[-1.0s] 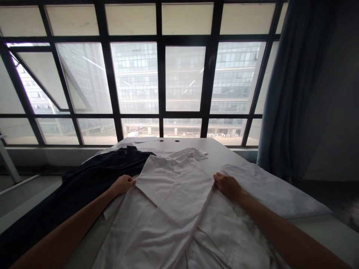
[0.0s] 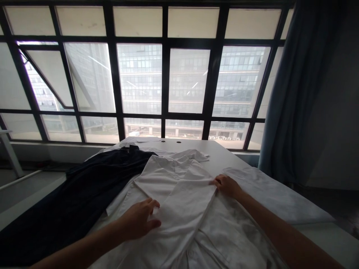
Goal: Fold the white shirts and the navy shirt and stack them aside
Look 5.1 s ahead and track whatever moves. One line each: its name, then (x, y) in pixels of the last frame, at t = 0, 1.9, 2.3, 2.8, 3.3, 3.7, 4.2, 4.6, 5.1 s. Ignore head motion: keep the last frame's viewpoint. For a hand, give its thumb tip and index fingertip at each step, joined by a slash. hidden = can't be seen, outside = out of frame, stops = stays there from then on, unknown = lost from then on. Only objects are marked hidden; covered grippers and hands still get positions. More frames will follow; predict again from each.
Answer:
white long-sleeved shirt: (178, 214) (170, 199) (171, 204) (172, 205) (172, 205) (172, 205) (174, 200) (175, 206) (175, 206)
left hand: (159, 224)/(161, 210) (160, 238)/(161, 225) (164, 256)/(174, 228) (165, 247)/(178, 236) (173, 221)/(178, 207) (163, 171)/(163, 166) (157, 163)/(155, 163) (163, 170)/(161, 166) (153, 170)/(150, 166)
right hand: (214, 180)/(214, 184) (194, 160)/(194, 161) (188, 175)/(189, 169) (196, 163)/(197, 161) (185, 173)/(186, 168) (178, 201)/(175, 190) (178, 201)/(176, 190) (179, 201)/(176, 190) (185, 192)/(185, 183)

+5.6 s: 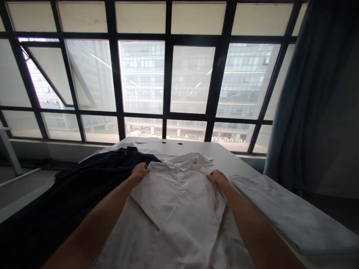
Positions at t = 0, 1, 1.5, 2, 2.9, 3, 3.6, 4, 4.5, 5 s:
white long-sleeved shirt: (177, 218) (175, 208) (178, 221) (180, 223) (197, 228) (198, 227) (186, 230) (176, 223) (177, 225) (178, 228)
left hand: (150, 170)/(148, 169) (154, 165)/(152, 160) (133, 205)/(135, 195) (116, 227)/(117, 204) (171, 263)/(178, 253) (173, 264)/(179, 255) (160, 259)/(167, 243) (157, 266)/(166, 238) outside/(169, 240) outside
right hand: (208, 175)/(210, 176) (197, 172)/(201, 165) (218, 205)/(220, 198) (232, 213)/(236, 210) (238, 216)/(239, 213) (239, 217)/(239, 214) (210, 221)/(210, 218) (184, 245)/(177, 241) outside/(173, 260) outside

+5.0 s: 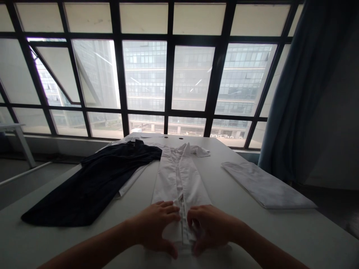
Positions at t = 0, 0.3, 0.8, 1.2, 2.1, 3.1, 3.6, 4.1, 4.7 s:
white long-sleeved shirt: (181, 190) (180, 189) (182, 191) (182, 193) (184, 204) (181, 200) stops
left hand: (178, 259)/(184, 220) (178, 230)/(176, 235) (184, 244)/(181, 252) (171, 226)/(179, 203) outside/(185, 219) unknown
right hand: (199, 253)/(192, 228) (195, 222)/(196, 225) (200, 251)/(198, 252) (190, 214)/(186, 192) (190, 235)/(187, 205) (186, 165)/(187, 161) (184, 170)/(187, 164) (183, 175)/(184, 171) (185, 170)/(186, 166)

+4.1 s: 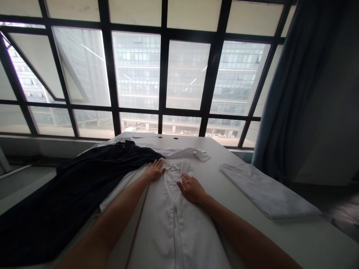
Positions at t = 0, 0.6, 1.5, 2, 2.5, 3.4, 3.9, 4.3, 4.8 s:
white long-sleeved shirt: (175, 211) (175, 211) (180, 219) (182, 222) (179, 209) (181, 213) (183, 206) (182, 210) (180, 209)
left hand: (165, 168)/(162, 162) (162, 176)/(156, 168) (142, 246)/(163, 222) unknown
right hand: (177, 182)/(179, 176) (180, 176)/(181, 171) (211, 222)/(200, 204) (214, 236)/(207, 234) (201, 207)/(207, 217) (209, 229)/(223, 235) (204, 203)/(204, 201) (209, 206)/(211, 196) (209, 207)/(204, 195)

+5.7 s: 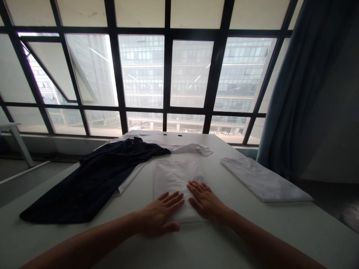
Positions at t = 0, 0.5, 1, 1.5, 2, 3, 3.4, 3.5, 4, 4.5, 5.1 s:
white long-sleeved shirt: (179, 191) (180, 193) (192, 212) (193, 210) (205, 219) (178, 189) (176, 188) (177, 188) (179, 193) (198, 210) (217, 190)
left hand: (180, 229)/(187, 201) (173, 209)/(175, 192) (179, 218)/(184, 203) (166, 194)/(167, 182) (179, 223)/(184, 201) (165, 188)/(163, 178) (174, 205)/(176, 189) (174, 204)/(175, 188) (157, 186)/(156, 177) (171, 203)/(169, 186) (160, 190)/(160, 180)
right hand: (188, 198)/(186, 186) (190, 194)/(187, 181) (187, 201)/(182, 189) (199, 188)/(198, 180) (187, 207)/(181, 191) (186, 207)/(180, 192) (198, 186)/(196, 179) (205, 182)/(205, 176) (206, 179)/(210, 185) (205, 187)/(213, 190) (225, 170)/(227, 169)

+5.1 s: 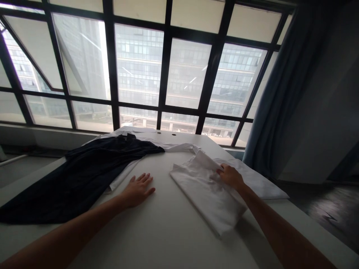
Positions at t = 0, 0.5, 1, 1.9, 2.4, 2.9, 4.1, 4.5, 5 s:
white long-sleeved shirt: (209, 188) (241, 159) (248, 174) stops
navy shirt: (80, 174) (80, 174) (80, 174) (87, 173) (106, 186) (122, 204) (161, 191) (165, 197) (169, 195)
left hand: (154, 188)/(153, 178) (154, 188)/(154, 178) (154, 188)/(154, 178) (120, 172)/(118, 167) (156, 194)/(155, 196) (134, 179)/(134, 176) (129, 200)/(139, 180) (137, 213)/(148, 189) (134, 203)/(128, 201)
right hand: (217, 170)/(218, 169) (245, 139)/(247, 139) (218, 174)/(222, 169) (196, 183)/(195, 177) (196, 183)/(195, 177) (193, 179)/(191, 176) (205, 159)/(203, 155) (189, 186)/(186, 181) (197, 194)/(191, 185)

